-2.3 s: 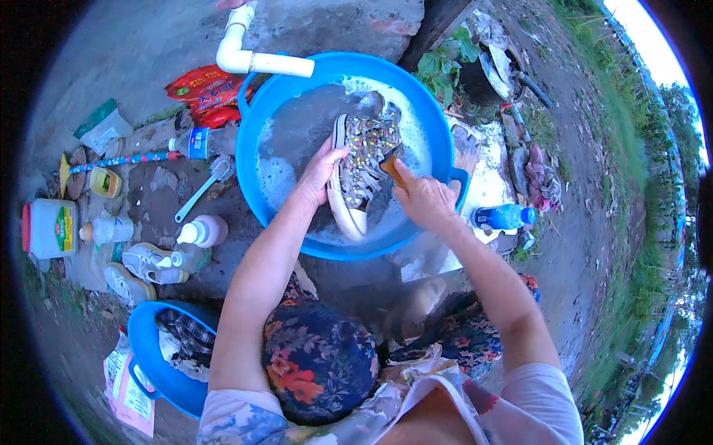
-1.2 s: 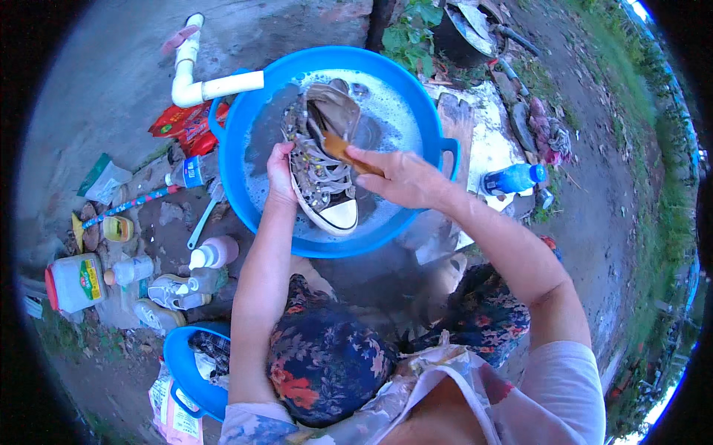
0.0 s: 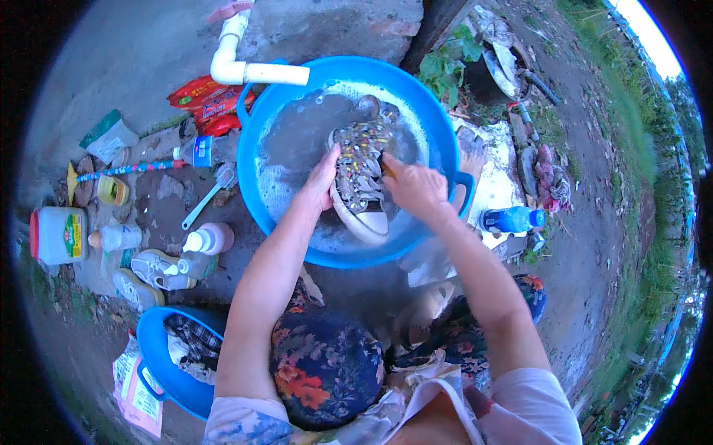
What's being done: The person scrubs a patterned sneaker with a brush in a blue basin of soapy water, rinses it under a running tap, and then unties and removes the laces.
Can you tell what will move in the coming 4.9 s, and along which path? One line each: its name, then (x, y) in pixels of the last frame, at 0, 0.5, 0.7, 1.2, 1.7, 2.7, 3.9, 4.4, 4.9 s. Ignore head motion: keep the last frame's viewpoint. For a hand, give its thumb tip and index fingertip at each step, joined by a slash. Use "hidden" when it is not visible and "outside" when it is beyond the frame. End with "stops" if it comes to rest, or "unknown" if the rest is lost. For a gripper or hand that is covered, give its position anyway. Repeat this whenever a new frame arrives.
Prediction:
patterned high-top sneaker: (360, 178) (348, 176) (352, 178) (358, 176) (342, 177) (335, 123) (342, 137) (338, 152) (344, 156)
wooden scrub brush with blue bristles: (387, 167) (365, 174) (382, 161) (386, 166) (362, 172) (387, 172) (390, 96) (360, 106) (365, 108)
left hand: (337, 141)/(354, 148) (325, 139)/(340, 145) (329, 139)/(343, 150) (333, 138)/(350, 150) (324, 138)/(342, 148) (338, 144)/(321, 141) (318, 128)/(350, 139) (321, 135)/(328, 147) (326, 143)/(334, 157)
right hand: (384, 182)/(383, 160) (367, 184)/(369, 164) (385, 181)/(381, 159) (383, 180)/(382, 158) (369, 189)/(369, 166) (383, 160)/(383, 177) (390, 141)/(409, 123) (385, 141)/(387, 123) (388, 139)/(389, 125)

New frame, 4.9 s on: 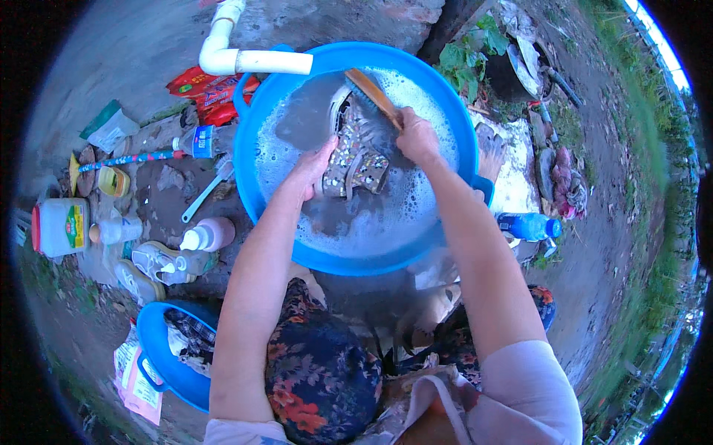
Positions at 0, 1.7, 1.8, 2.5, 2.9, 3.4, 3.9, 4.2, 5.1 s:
patterned high-top sneaker: (352, 150) (363, 146) (364, 148) (368, 152) (356, 149) (355, 151) (373, 156) stops
wooden scrub brush with blue bristles: (375, 99) (384, 184) (389, 187) (383, 167) (370, 176) (375, 167) (391, 166) (388, 174) (392, 164)
left hand: (333, 136)/(341, 151) (353, 136)/(361, 132) (356, 137)/(360, 131) (348, 131)/(373, 140) (337, 128)/(362, 136) (336, 130)/(359, 137) (358, 129)/(379, 142) (351, 133)/(367, 135) (354, 130)/(372, 141)
right hand: (400, 133)/(401, 118) (386, 196)/(387, 176) (389, 198)/(391, 178) (377, 177)/(378, 154) (374, 200)/(379, 175) (380, 189)/(382, 168) (389, 167)/(393, 154) (386, 183)/(391, 165) (383, 167)/(391, 153)

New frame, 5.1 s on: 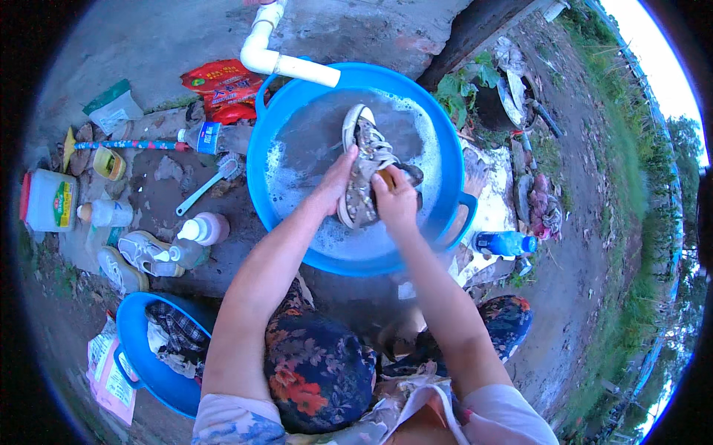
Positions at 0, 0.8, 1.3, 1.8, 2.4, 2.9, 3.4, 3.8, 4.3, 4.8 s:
patterned high-top sneaker: (365, 167) (364, 166) (356, 149) (363, 151) (367, 172) (366, 168) (356, 142) (360, 127) (329, 148) (334, 141)
wooden scrub brush with blue bristles: (385, 178) (391, 186) (401, 207) (428, 179) (412, 198) (404, 183) (448, 199) (460, 162) (480, 173) (468, 176)
left hand: (355, 144)/(368, 156) (353, 141)/(364, 150) (344, 129)/(354, 132) (319, 121)/(353, 123) (337, 148)/(358, 138) (348, 165)/(356, 129) (338, 163)/(333, 100) (344, 148)/(330, 70) (332, 154)/(316, 107) (333, 181)/(324, 153)
right hand: (378, 180)/(385, 168) (384, 183)/(386, 174) (396, 218)/(395, 189) (442, 200)/(434, 162) (419, 219)/(426, 188) (403, 204)/(414, 172) (470, 235)/(475, 214) (464, 203)/(468, 183) (482, 211)/(485, 190) (476, 216)/(478, 195)

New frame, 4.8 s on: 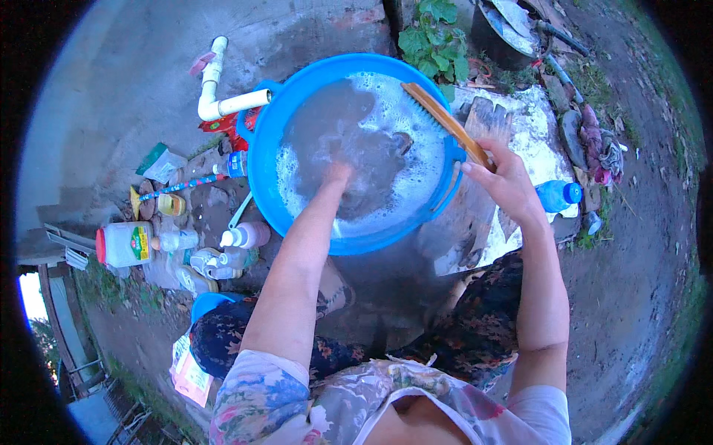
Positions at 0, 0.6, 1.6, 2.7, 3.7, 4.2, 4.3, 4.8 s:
patterned high-top sneaker: (321, 135) (322, 126) (301, 136) (293, 145) (280, 151) (281, 153) (282, 153) (323, 156)
wooden scrub brush with blue bristles: (447, 125) (461, 120) (427, 109) (446, 110) (431, 108) (431, 107) (431, 108) (407, 94)
left hand: (355, 168)/(342, 145) (321, 135)/(304, 88) (314, 118)/(303, 95) (303, 124)/(303, 94) (292, 130)/(285, 101) (293, 133)/(286, 106) (292, 133)/(287, 108) (299, 131)/(324, 134)
right hand: (465, 168)/(474, 144) (477, 165)/(488, 139) (441, 152)/(454, 129) (452, 146)/(460, 132) (442, 142)/(453, 126) (442, 144)/(456, 124) (442, 145)/(456, 124) (425, 152)/(432, 121)

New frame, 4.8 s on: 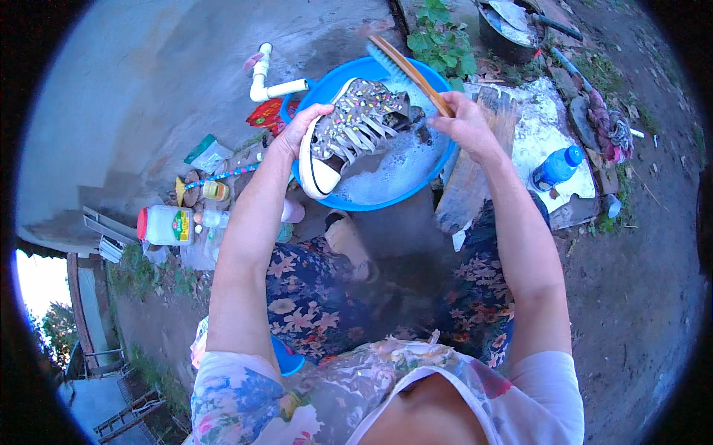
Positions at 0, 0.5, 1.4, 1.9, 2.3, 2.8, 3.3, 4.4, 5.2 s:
patterned high-top sneaker: (350, 128) (358, 142) (362, 145) (396, 133) (398, 131) (379, 114) (359, 129) (354, 109) (367, 129)
wooden scrub brush with blue bristles: (411, 77) (395, 79) (424, 87) (458, 82) (453, 78) (438, 77) (437, 72) (408, 103) (408, 80)
left hand: (331, 108)/(351, 112) (345, 122)/(361, 121) (346, 129)/(363, 116) (364, 155)/(365, 136) (369, 156)/(367, 143) (341, 140)/(333, 128) (320, 125)/(320, 114) (355, 121)/(361, 107) (360, 139)/(359, 124)
right hand: (428, 120)/(434, 98) (396, 126)/(411, 115) (406, 118)/(411, 107) (433, 107)/(436, 98) (432, 111)/(436, 100) (424, 126)/(425, 107) (427, 110)/(436, 110) (403, 120)/(389, 125) (405, 131)/(411, 121)

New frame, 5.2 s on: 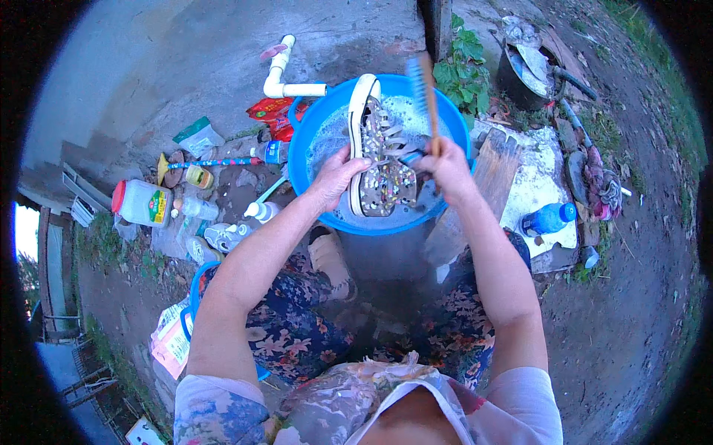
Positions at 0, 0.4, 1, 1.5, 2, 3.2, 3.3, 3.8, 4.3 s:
patterned high-top sneaker: (377, 152) (383, 154) (394, 180) (424, 179) (424, 175) (384, 154) (388, 153) (394, 169) (388, 182)
wooden scrub brush with blue bristles: (429, 111) (475, 125) (453, 125) (467, 133) (462, 132) hidden hidden hidden (427, 226)
left hand: (369, 162)/(367, 144) (369, 162)/(373, 148) (348, 154)/(352, 140) (396, 207)/(406, 199) (419, 184)/(421, 194) (374, 181)/(385, 158) (375, 182)/(386, 159) (389, 193)/(398, 173) (377, 188)/(389, 169)
right hand: (415, 163)/(422, 152) (446, 143)/(454, 134) (428, 160)/(435, 146) (448, 181)/(454, 163) (444, 186)/(453, 166) (390, 176)/(394, 166) (388, 179)/(393, 169) (405, 173)/(407, 178) (390, 170)/(391, 176)

